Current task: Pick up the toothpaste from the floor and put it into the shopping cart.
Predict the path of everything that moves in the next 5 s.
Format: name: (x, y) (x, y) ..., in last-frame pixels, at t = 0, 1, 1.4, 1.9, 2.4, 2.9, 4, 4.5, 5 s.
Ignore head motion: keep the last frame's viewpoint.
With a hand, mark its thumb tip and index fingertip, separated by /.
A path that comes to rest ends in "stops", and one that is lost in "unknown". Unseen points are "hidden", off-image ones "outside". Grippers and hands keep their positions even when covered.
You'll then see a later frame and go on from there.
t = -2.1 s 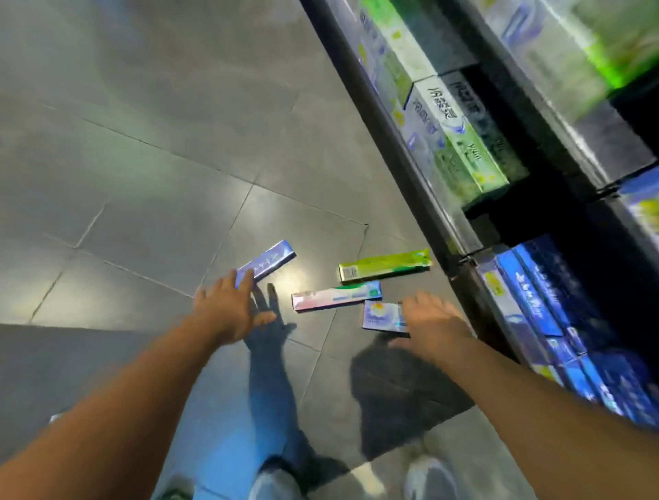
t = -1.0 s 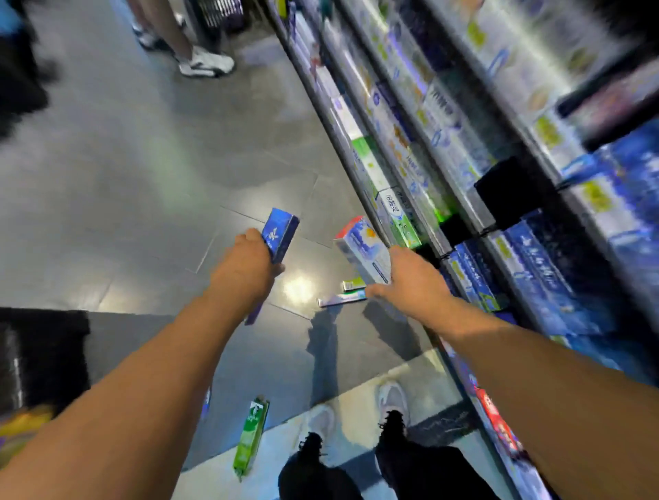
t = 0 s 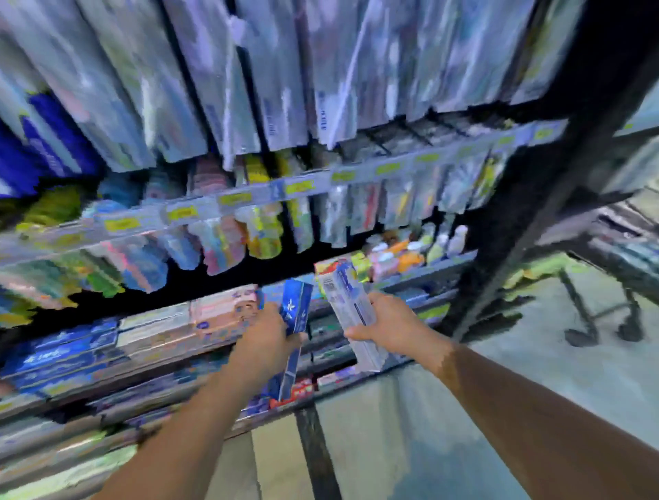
dark blue toothpaste box: (290, 338) outside outside outside outside (657, 258) outside outside hidden
pale blue toothpaste box with daisy: (352, 314) outside outside outside outside outside outside outside hidden
left hand: (306, 332)/(286, 321) outside outside outside outside (656, 255)/(636, 257) outside outside outside
right hand: (342, 333)/(359, 316) outside outside outside outside outside outside outside outside

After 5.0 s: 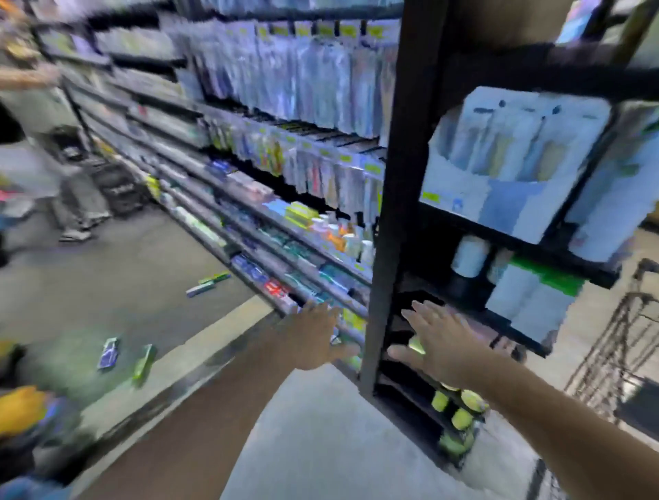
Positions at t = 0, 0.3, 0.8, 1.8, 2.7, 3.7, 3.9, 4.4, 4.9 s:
blue toothpaste box with silver edges: (108, 354) (108, 354) (108, 354) (108, 354) (108, 354) (97, 347) (89, 328) (41, 222) (87, 183)
green toothpaste box with crumpled end: (143, 365) (143, 365) (143, 365) (143, 365) (143, 365) (134, 349) (125, 327) (92, 226) (139, 196)
left hand: (363, 351)/(340, 310) (169, 357)/(156, 335) (116, 300)/(95, 296) (54, 254)/(38, 255) (99, 342)/(89, 346) (102, 353)/(92, 349) (91, 335)/(83, 331) (44, 228)/(37, 221) (86, 188)/(89, 178)
right hand: (391, 348)/(402, 306) (227, 339)/(254, 311) (167, 262)/(188, 255) (77, 244)/(94, 241) (123, 345)/(129, 340) (138, 354)/(138, 346) (131, 327)/(129, 322) (98, 230)/(106, 224) (136, 204)/(151, 198)

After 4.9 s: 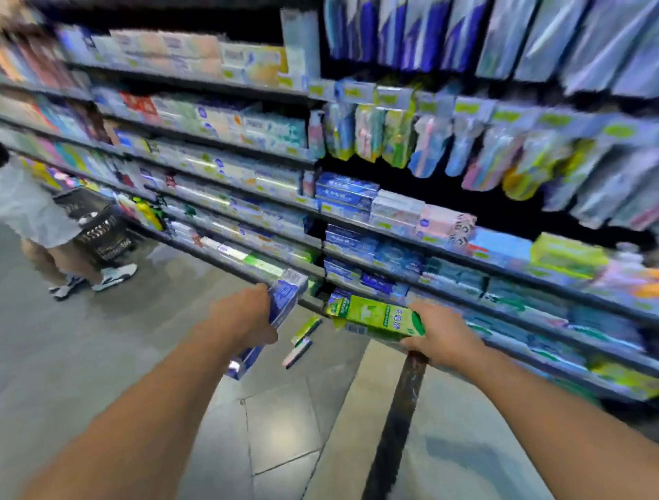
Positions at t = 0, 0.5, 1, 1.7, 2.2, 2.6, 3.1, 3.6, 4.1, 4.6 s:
blue toothpaste box with silver edges: (268, 322) (626, 344) outside outside outside outside outside outside outside outside
green toothpaste box with crumpled end: (379, 316) outside outside hidden hidden outside outside outside outside outside
left hand: (271, 334)/(260, 306) (621, 362)/(615, 318) outside outside outside outside outside outside outside outside
right hand: (397, 341)/(406, 315) outside outside unknown

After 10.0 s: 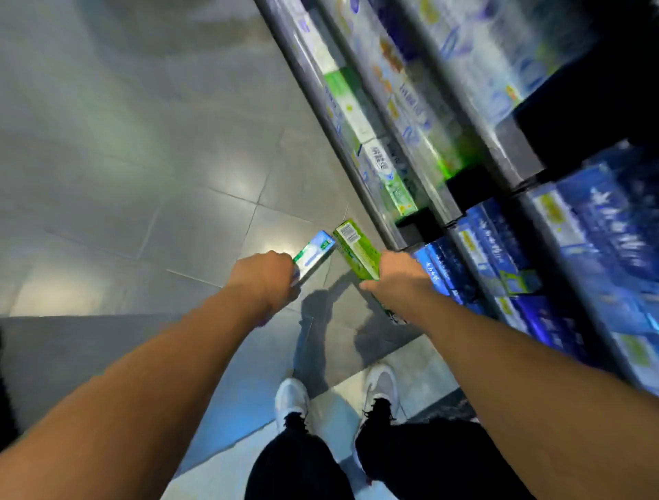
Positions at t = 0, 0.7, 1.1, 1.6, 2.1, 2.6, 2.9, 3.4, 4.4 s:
pink and light blue toothpaste box: (300, 267) hidden hidden hidden hidden hidden hidden hidden outside
lime green toothpaste box with barcode: (371, 268) hidden hidden hidden hidden hidden hidden hidden outside

